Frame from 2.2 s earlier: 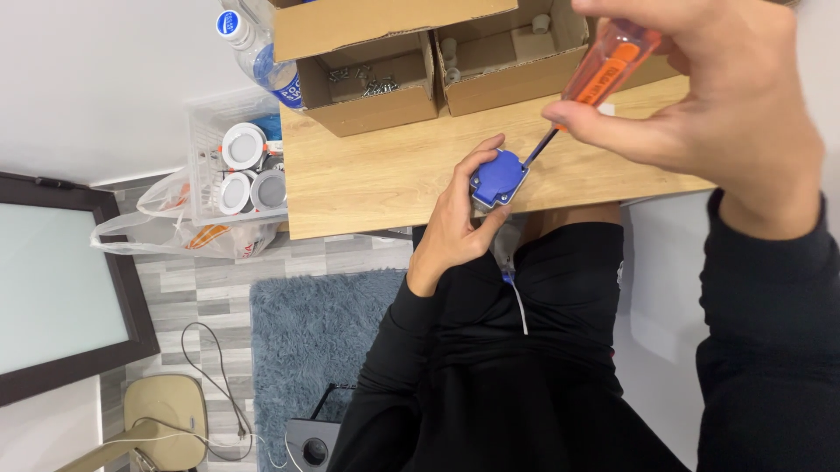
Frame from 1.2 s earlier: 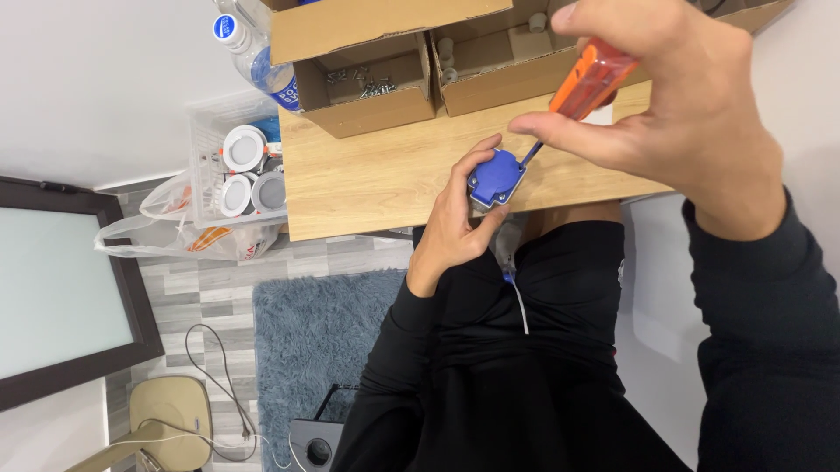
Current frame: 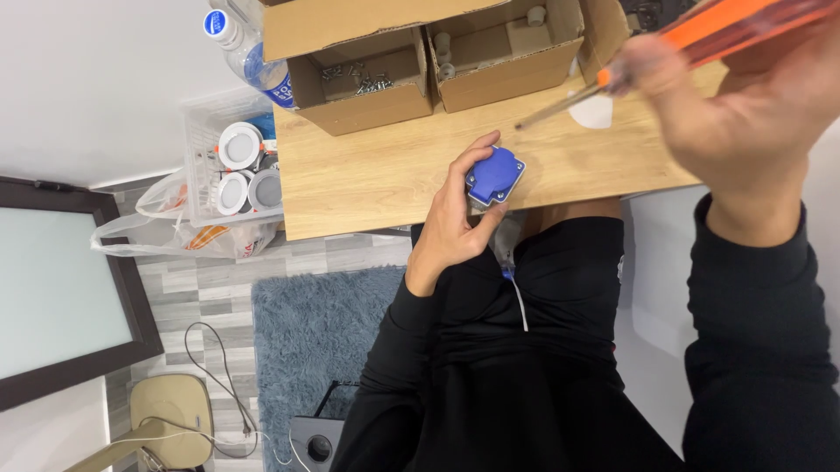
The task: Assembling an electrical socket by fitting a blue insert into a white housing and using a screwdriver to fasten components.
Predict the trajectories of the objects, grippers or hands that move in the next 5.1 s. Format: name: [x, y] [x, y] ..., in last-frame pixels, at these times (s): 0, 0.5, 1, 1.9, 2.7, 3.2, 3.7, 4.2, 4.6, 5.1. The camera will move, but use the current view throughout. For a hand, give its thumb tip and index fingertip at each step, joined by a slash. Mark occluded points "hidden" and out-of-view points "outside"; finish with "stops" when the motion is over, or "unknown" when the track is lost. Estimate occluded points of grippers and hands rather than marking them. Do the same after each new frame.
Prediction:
white socket housing with blue lid: [493, 180] [486, 171] [487, 165] [490, 164] [511, 165] stops
orange-handled screwdriver: [663, 59] [622, 98] [575, 125] [557, 136] [541, 139] stops
left hand: [502, 209]/[491, 148] [483, 209]/[496, 148] [499, 198]/[508, 183] [518, 177]/[477, 131] [517, 192]/[499, 144] [516, 195]/[502, 136] [518, 198]/[504, 130] [521, 196]/[513, 136] [517, 193]/[503, 126] [517, 194]/[498, 125]
right hand: [632, 37]/outside [641, 79]/[708, 40] [606, 132]/[632, 100] [581, 150]/[600, 121] [516, 185]/[527, 119] [522, 192]/[528, 131] [527, 190]/[523, 135] [534, 184]/[524, 131] [533, 189]/[528, 122] [528, 189]/[521, 135]

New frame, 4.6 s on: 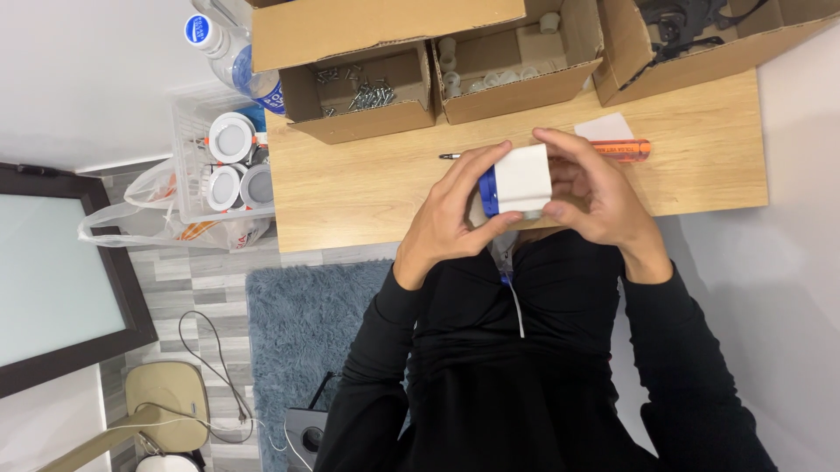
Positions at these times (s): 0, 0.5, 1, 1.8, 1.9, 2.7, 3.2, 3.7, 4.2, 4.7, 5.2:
right hand: [539, 209]/[536, 135] [534, 207]/[528, 149] [535, 202]/[525, 148] [538, 206]/[537, 138] [535, 210]/[535, 139] [535, 217]/[533, 148] [535, 218]/[533, 139] [526, 220]/[522, 155] [531, 213]/[528, 148] [532, 210]/[531, 136] [525, 214]/[531, 135]

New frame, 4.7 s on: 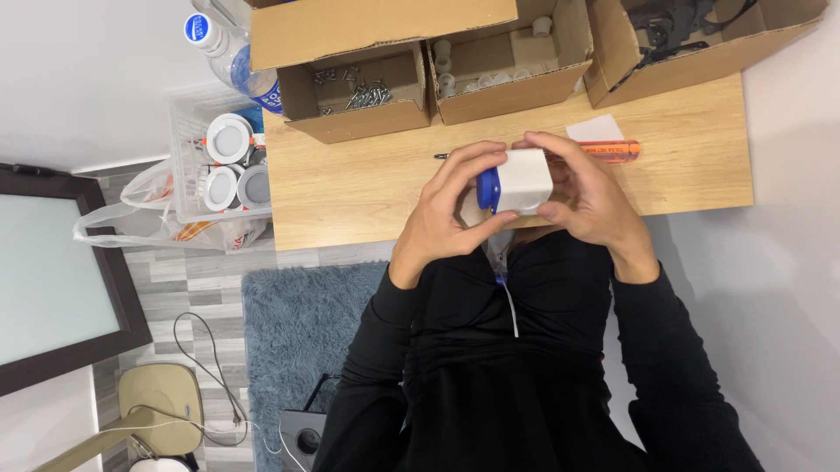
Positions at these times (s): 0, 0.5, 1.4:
left hand: [519, 214]/[507, 157] [515, 220]/[500, 147] [496, 224]/[488, 178]
right hand: [530, 212]/[529, 139] [524, 215]/[529, 137] [546, 214]/[548, 139]

